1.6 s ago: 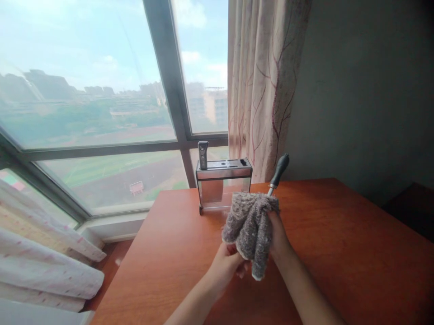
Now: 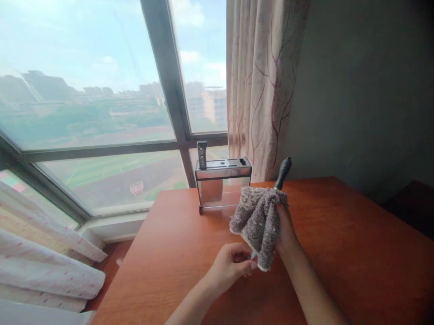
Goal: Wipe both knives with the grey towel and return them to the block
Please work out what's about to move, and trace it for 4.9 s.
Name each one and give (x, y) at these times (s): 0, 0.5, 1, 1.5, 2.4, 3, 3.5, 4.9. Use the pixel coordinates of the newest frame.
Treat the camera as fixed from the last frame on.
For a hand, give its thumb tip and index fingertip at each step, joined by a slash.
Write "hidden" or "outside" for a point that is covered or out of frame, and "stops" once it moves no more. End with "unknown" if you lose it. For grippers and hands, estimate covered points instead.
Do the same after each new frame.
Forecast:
grey fluffy towel: (259, 223) (251, 230) (242, 237) (227, 275) (236, 274) (240, 234) (249, 224) (258, 218)
slim black-handled knife: (275, 196) (263, 194) (250, 196) (209, 216) (217, 219) (251, 201) (267, 197) (268, 197)
left hand: (259, 265)/(257, 263) (252, 259)/(248, 265) unknown

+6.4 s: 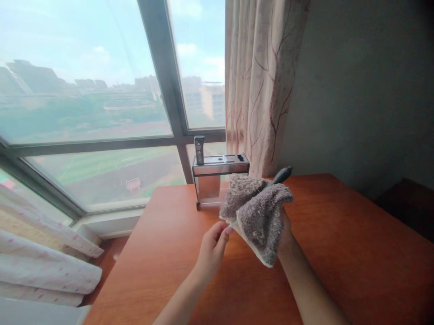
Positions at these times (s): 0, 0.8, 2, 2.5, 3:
grey fluffy towel: (256, 215) (253, 219) (258, 227) stops
slim black-handled knife: (266, 193) (261, 197) (261, 208) (259, 208) (263, 210)
left hand: (230, 229)/(233, 235) (226, 227)/(229, 229) (218, 223)/(222, 235) (220, 222)/(223, 238) (226, 231)/(224, 232)
right hand: (274, 201)/(263, 201) (274, 198)/(262, 199) (267, 199)/(257, 200) (267, 208)/(263, 211) (270, 200)/(260, 201)

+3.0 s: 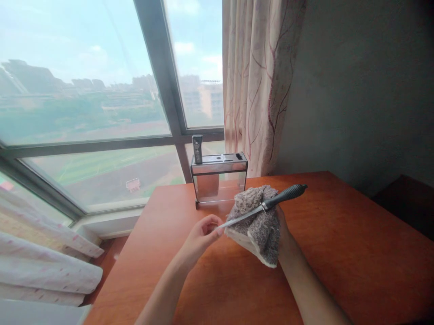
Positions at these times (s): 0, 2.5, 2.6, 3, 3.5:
grey fluffy towel: (256, 226) (252, 226) (251, 223) (249, 217) (246, 220)
slim black-handled knife: (261, 208) (254, 200) (248, 194) (253, 195) (251, 197)
left hand: (225, 229)/(223, 230) (220, 223)/(220, 228) stops

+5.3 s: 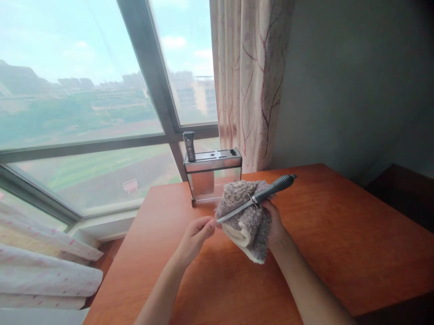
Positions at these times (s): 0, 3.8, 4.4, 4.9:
grey fluffy towel: hidden (248, 208) (255, 204) (259, 197)
slim black-handled knife: (252, 201) (247, 188) (247, 195) (243, 189)
left hand: (215, 221)/(220, 232) (220, 220)/(222, 228) (229, 231)/(232, 239) (222, 224)/(226, 230)

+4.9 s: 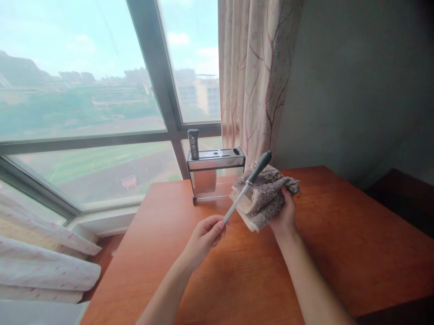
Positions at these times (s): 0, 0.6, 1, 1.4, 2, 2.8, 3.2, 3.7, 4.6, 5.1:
grey fluffy towel: (262, 197) (266, 195) (268, 200) (260, 197) (262, 197) (263, 197) (271, 193) (272, 192) (262, 201) (263, 201)
slim black-handled knife: (246, 188) (243, 211) (252, 220) (242, 208) (244, 215) (246, 214) (251, 210) (253, 208) (252, 203) (249, 201)
left hand: (225, 222)/(229, 229) (226, 223)/(224, 229) (236, 232)/(238, 250) (225, 224)/(226, 221) (230, 228)/(232, 231) (233, 228)/(229, 236) (231, 228)/(228, 235) (229, 227)/(228, 238) (230, 224)/(231, 237) (225, 224)/(227, 232)
right hand: (281, 186)/(272, 182) (274, 191)/(272, 184) (279, 194)/(273, 191) (269, 186)/(264, 183) (272, 188)/(266, 184) (275, 187)/(271, 183) (288, 185)/(277, 180) (292, 185)/(278, 181) (286, 189)/(268, 185) (274, 189)/(270, 185)

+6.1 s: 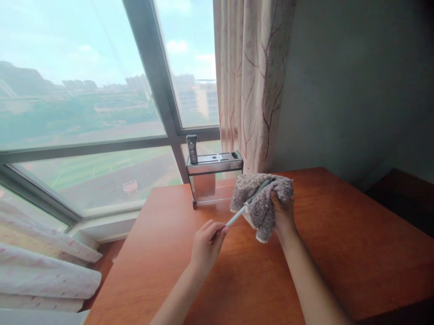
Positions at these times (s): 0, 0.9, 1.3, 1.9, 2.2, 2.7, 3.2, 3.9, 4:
grey fluffy towel: (262, 202) (262, 202) (263, 202) (264, 203) (266, 206) (271, 206) (260, 208) (246, 211) (248, 211)
slim black-handled knife: (246, 207) (246, 207) (244, 208) (243, 209) (246, 214) (248, 215) (252, 225) (247, 200) (248, 199)
left hand: (226, 229)/(227, 233) (228, 229)/(225, 232) (223, 226)/(226, 233) (223, 227)/(221, 236) (224, 227)/(226, 240) (226, 232)/(222, 240) (239, 241)/(241, 258) (230, 229)/(231, 234) (232, 229)/(234, 242)
right hand: (269, 190)/(273, 186) (271, 192)/(273, 186) (274, 194)/(273, 186) (275, 192)/(275, 186) (278, 196)/(275, 191) (280, 195)/(280, 191) unknown

